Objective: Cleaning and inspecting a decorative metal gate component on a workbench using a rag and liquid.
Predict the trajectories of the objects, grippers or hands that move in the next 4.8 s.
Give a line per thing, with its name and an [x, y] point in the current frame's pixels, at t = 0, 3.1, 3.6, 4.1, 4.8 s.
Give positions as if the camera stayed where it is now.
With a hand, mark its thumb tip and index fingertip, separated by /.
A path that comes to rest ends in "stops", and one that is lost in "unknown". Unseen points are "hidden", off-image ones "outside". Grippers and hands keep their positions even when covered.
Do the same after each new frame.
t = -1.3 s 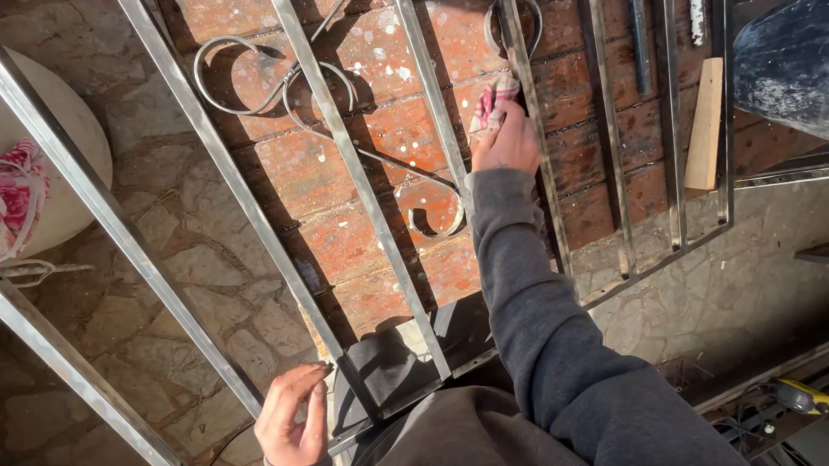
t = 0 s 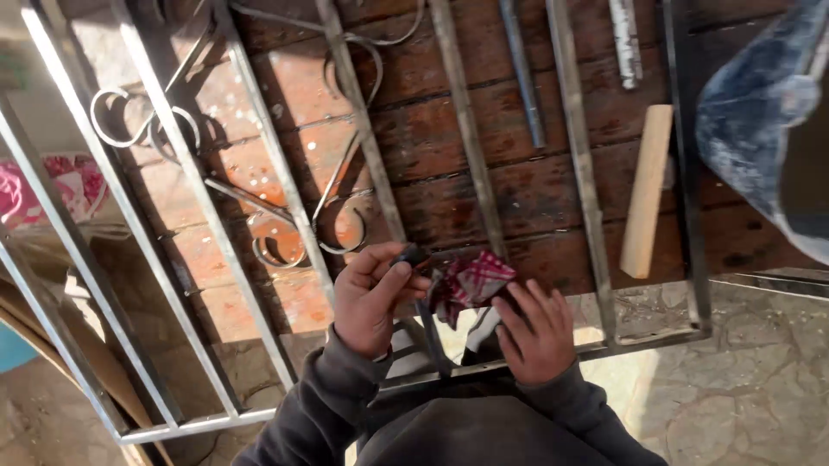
pink and white checkered rag: [469, 285] [453, 291] stops
small dark piece of sandpaper: [409, 256] [352, 259] [351, 254] [347, 262] [333, 253]
left hand: [394, 267]/[399, 248] [341, 262]/[350, 257] [339, 262]/[347, 253] [334, 266]/[343, 252] [329, 257]/[333, 249]

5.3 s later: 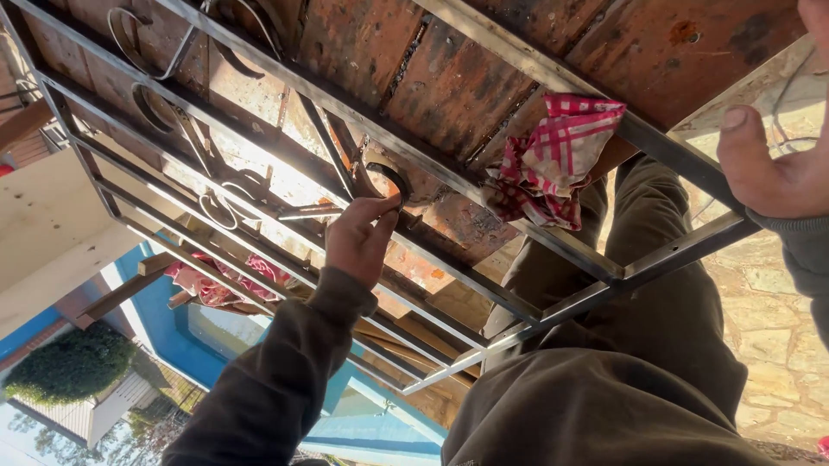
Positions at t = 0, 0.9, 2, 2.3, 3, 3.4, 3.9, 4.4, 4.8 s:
small dark piece of sandpaper: [398, 207] hidden hidden hidden hidden [380, 225] hidden hidden hidden
left hand: [393, 218]/[398, 199] [361, 221]/[369, 203] [356, 224]/[371, 207] [368, 227]/[380, 211] [372, 223]/[385, 208] [377, 235]/[383, 210] [366, 216]/[378, 210] [366, 220]/[374, 211] [374, 221]/[383, 211]
right hand: [736, 125]/[794, 38] [729, 124]/[781, 54] [724, 128]/[767, 60] [727, 125]/[767, 64] unknown

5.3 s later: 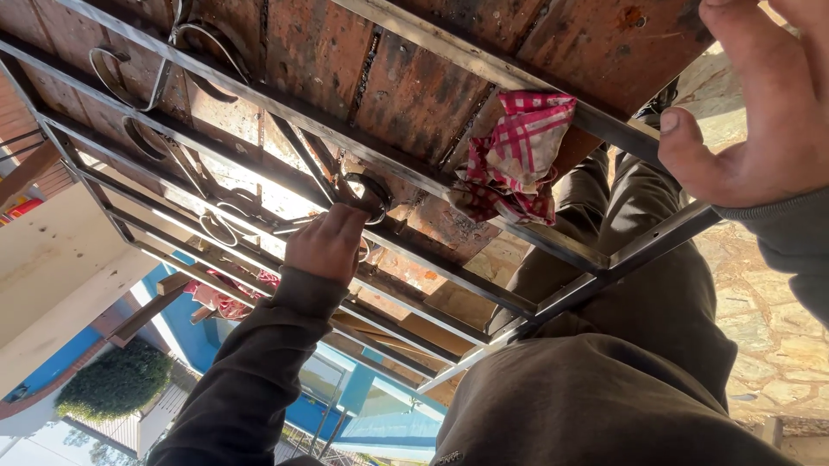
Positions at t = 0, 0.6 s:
left hand: [364, 224]/[366, 213] [362, 200]/[369, 191]
right hand: [685, 106]/[716, 5] [700, 96]/outside

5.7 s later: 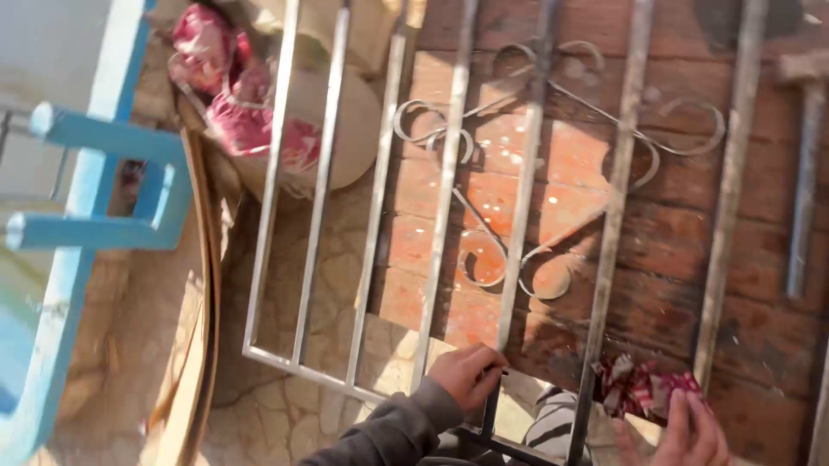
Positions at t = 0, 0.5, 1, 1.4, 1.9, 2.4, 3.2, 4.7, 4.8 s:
pink and white checkered rag: [644, 388] [576, 243] [547, 260] [518, 276] [549, 265] [704, 296] [717, 315] stops
small dark piece of sandpaper: [499, 370] [480, 394] [465, 412] [477, 388] [436, 316] [461, 295] [691, 399] [620, 381] [624, 384]
left hand: [497, 371]/[498, 364] [461, 420]/[460, 415] [462, 410]/[461, 410] [468, 388]/[471, 381] [430, 317]/[433, 310] [446, 293]/[452, 285] [682, 400]/[684, 378] [610, 382]/[617, 392] [608, 385]/[614, 390]
right hand: [627, 416]/[679, 395] [562, 250]/[568, 229] unknown

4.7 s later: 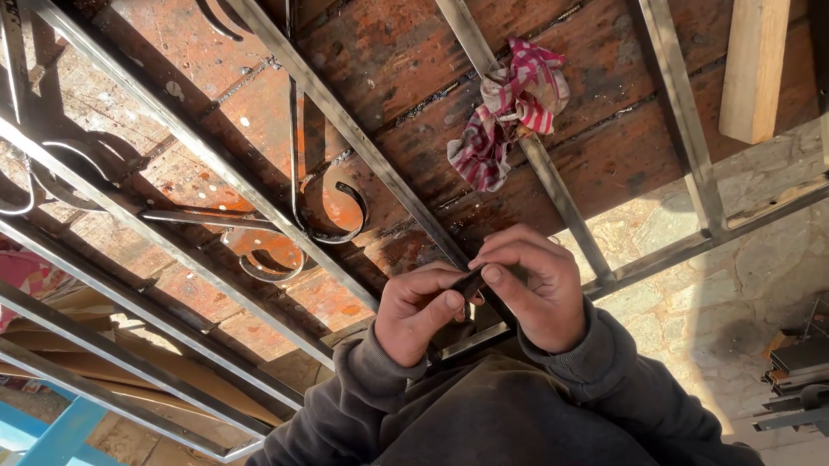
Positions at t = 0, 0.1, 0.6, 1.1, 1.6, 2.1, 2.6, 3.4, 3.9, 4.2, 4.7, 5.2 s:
small dark piece of sandpaper: [468, 282] [474, 281] [525, 336] outside outside outside outside outside outside outside outside outside
left hand: [458, 295]/[476, 288] [460, 296]/[473, 288] [503, 344]/[509, 328] outside outside outside outside outside outside outside outside outside
right hand: [489, 270]/[481, 263] [499, 270]/[488, 265] [542, 355]/[539, 325] outside outside unknown

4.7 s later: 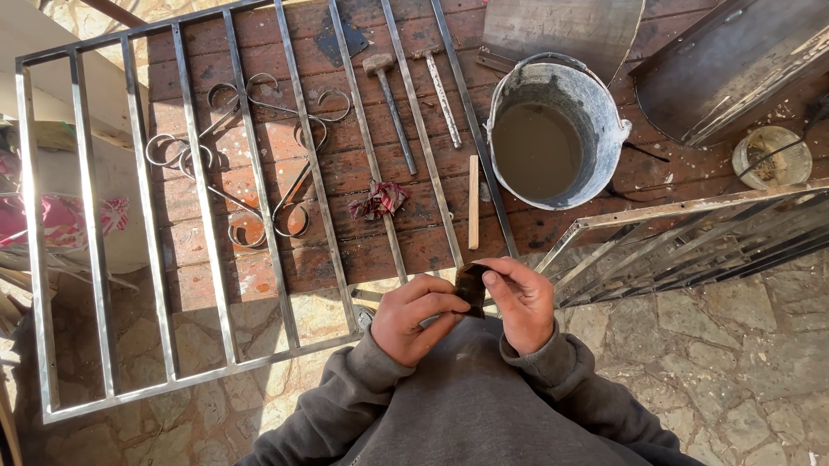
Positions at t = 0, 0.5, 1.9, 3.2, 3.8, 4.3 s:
small dark piece of sandpaper: [470, 286] [460, 297] [425, 274] [550, 149] [437, 110] [286, 208]
left hand: [455, 317]/[461, 305] [451, 301]/[438, 290] [416, 275]/[420, 271] [545, 143]/[550, 142] [437, 113]/[428, 109] [275, 215]/[287, 207]
right hand: [489, 278]/[478, 264] [479, 292]/[467, 278] [437, 287]/[435, 272] [545, 268]/[546, 254] [483, 260]/[496, 243] [421, 428]/[438, 423]

